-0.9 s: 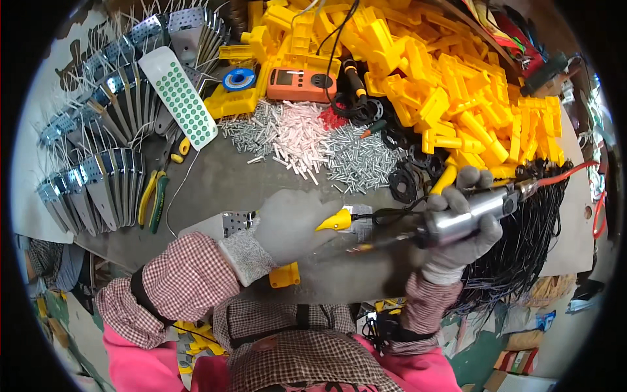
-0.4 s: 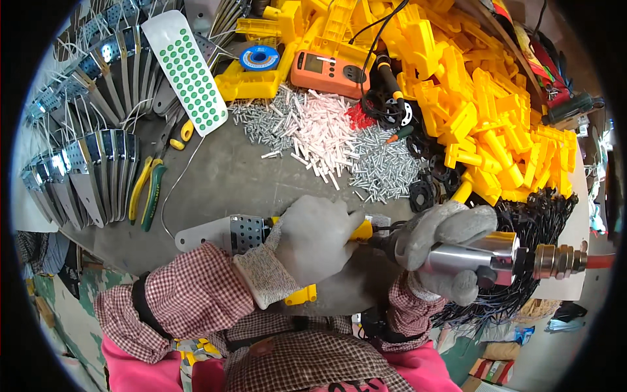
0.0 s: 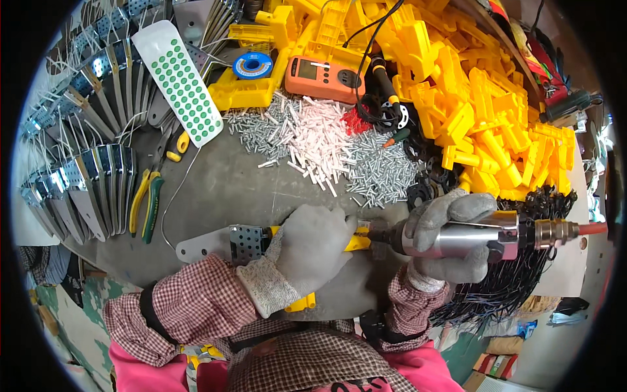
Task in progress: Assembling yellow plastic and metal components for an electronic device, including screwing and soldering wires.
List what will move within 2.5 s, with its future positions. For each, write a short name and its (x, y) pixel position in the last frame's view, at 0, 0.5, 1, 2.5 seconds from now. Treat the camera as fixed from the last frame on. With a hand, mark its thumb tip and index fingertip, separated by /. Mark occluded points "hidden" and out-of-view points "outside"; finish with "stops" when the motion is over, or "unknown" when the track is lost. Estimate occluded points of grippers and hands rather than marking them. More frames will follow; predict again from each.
silver pneumatic screwdriver: (462, 238) outside outside (447, 235)
yellow plastic handle assembly with metal plate: (290, 244) (305, 228) (305, 228) (283, 239)
left hand: (344, 252)/(344, 227) (352, 243)/(340, 229) (355, 244)/(343, 231) (281, 246)/(284, 210)
right hand: (474, 254)/(458, 201) outside outside/(309, 385) (482, 228)/(444, 190)

